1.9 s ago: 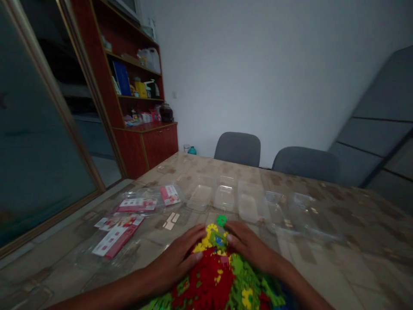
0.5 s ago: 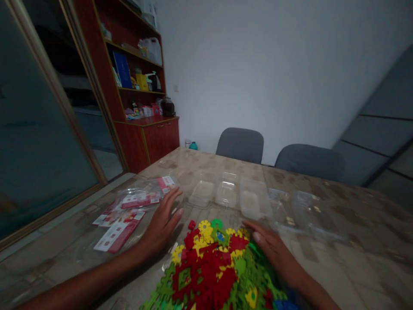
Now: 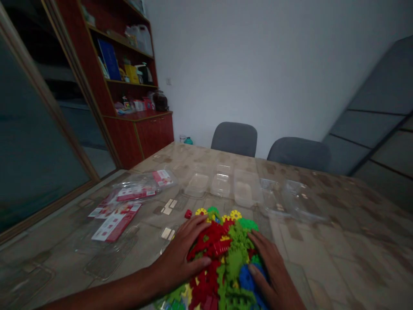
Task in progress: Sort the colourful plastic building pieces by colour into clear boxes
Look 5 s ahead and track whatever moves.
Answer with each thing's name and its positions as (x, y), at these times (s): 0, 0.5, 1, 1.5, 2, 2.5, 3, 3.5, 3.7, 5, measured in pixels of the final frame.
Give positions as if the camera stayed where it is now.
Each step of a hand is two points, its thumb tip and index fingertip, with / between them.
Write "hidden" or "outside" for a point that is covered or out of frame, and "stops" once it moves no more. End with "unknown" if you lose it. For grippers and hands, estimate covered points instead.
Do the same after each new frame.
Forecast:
pile of colourful plastic building pieces: (221, 261) (223, 262) (219, 256) (222, 251) (222, 251) (222, 251) (222, 251) (225, 257) (221, 259) (225, 266)
left hand: (208, 261)/(210, 224) outside/(212, 299) (189, 246)/(194, 238) (208, 196)/(217, 183) (215, 196)/(220, 199) (228, 196)/(236, 192) (233, 204)/(236, 205) (197, 263)/(211, 219) (194, 299)/(212, 241) (185, 282)/(201, 264)
right hand: (251, 266)/(248, 237) (240, 301)/(227, 279) (257, 255)/(249, 234) (275, 222)/(269, 211) (294, 204)/(291, 201) (291, 207)/(287, 204) (287, 206)/(284, 202) (287, 244)/(283, 220) (248, 287)/(245, 243) (278, 301)/(264, 250)

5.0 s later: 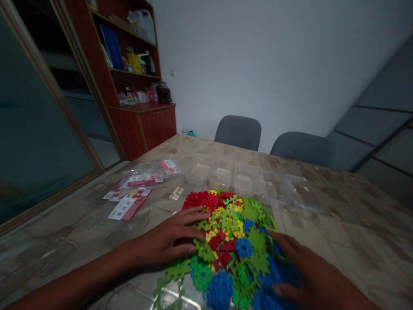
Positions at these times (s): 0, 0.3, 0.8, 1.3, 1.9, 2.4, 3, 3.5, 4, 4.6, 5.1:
pile of colourful plastic building pieces: (229, 248) (226, 245) (228, 249) (224, 244) (220, 237) (222, 239) (215, 233) (223, 232) stops
left hand: (196, 256)/(210, 242) (197, 275)/(217, 243) (192, 236)/(208, 222) (199, 284)/(216, 237) (193, 263)/(202, 210) (171, 304)/(189, 228) (187, 282)/(196, 227) (205, 255)/(211, 217) (200, 249)/(209, 222) (198, 247)/(216, 242) (220, 274)/(218, 270)
right hand: (278, 277)/(266, 234) (255, 269)/(240, 232) (290, 291)/(271, 250) (246, 253)/(238, 223) (250, 251)/(242, 217) (264, 263)/(257, 243) (220, 212)/(218, 197) (239, 211)/(234, 202) (244, 243)/(241, 217) (253, 240)/(245, 220) (249, 271)/(233, 244)

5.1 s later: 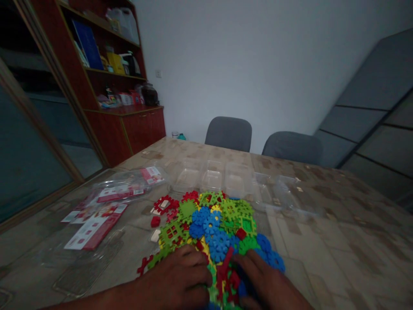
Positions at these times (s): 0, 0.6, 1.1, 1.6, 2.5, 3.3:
left hand: outside/(208, 307) (197, 235)/(206, 238) unknown
right hand: (246, 296)/(226, 264) (259, 225)/(254, 228) (255, 232)/(252, 240) (255, 238)/(248, 237) (228, 256)/(225, 239) (257, 254)/(257, 257)

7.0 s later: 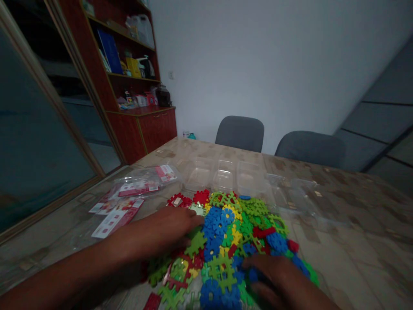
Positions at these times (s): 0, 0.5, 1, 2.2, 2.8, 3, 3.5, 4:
pile of colourful plastic building pieces: (223, 250) (228, 246) (231, 241) (225, 244) (225, 244) (224, 246) (221, 246) (219, 245)
right hand: (253, 289)/(241, 284) (256, 266)/(246, 260) (255, 196)/(246, 196) (287, 202)/(282, 193) (294, 197)/(288, 195) (269, 210)/(264, 209) (251, 215)/(249, 204) (243, 217)/(238, 205)

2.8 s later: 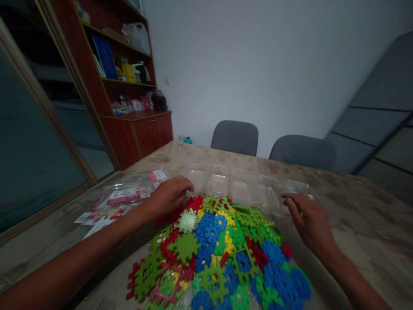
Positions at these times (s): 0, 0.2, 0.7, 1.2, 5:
left hand: (184, 195)/(193, 195) (194, 218)/(198, 207) (206, 232)/(212, 212) (205, 223)/(210, 209) (203, 299)/(226, 272)
right hand: (286, 201)/(280, 199) (262, 215)/(258, 214) (245, 221)/(242, 209) (236, 224)/(232, 211) (247, 282)/(234, 244)

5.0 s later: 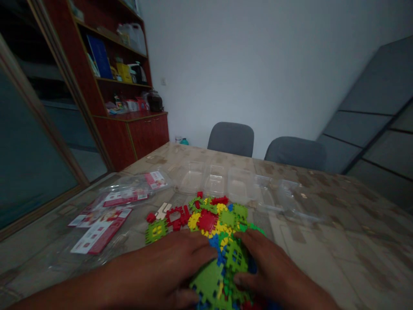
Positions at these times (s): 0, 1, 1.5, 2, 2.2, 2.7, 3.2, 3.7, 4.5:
left hand: (202, 295)/(224, 268) (225, 264)/(237, 240) (230, 272)/(239, 242) (226, 269)/(239, 233) (231, 275)/(237, 232) (216, 261)/(232, 231) (225, 270)/(233, 227) (223, 281)/(238, 229) (226, 285)/(241, 240)
right hand: (244, 278)/(232, 242) (241, 272)/(230, 215) (242, 271)/(227, 218) (247, 274)/(226, 229) (238, 275)/(224, 233) (239, 276)/(223, 230) (239, 272)/(230, 212) (235, 270)/(232, 207) (235, 269)/(232, 206)

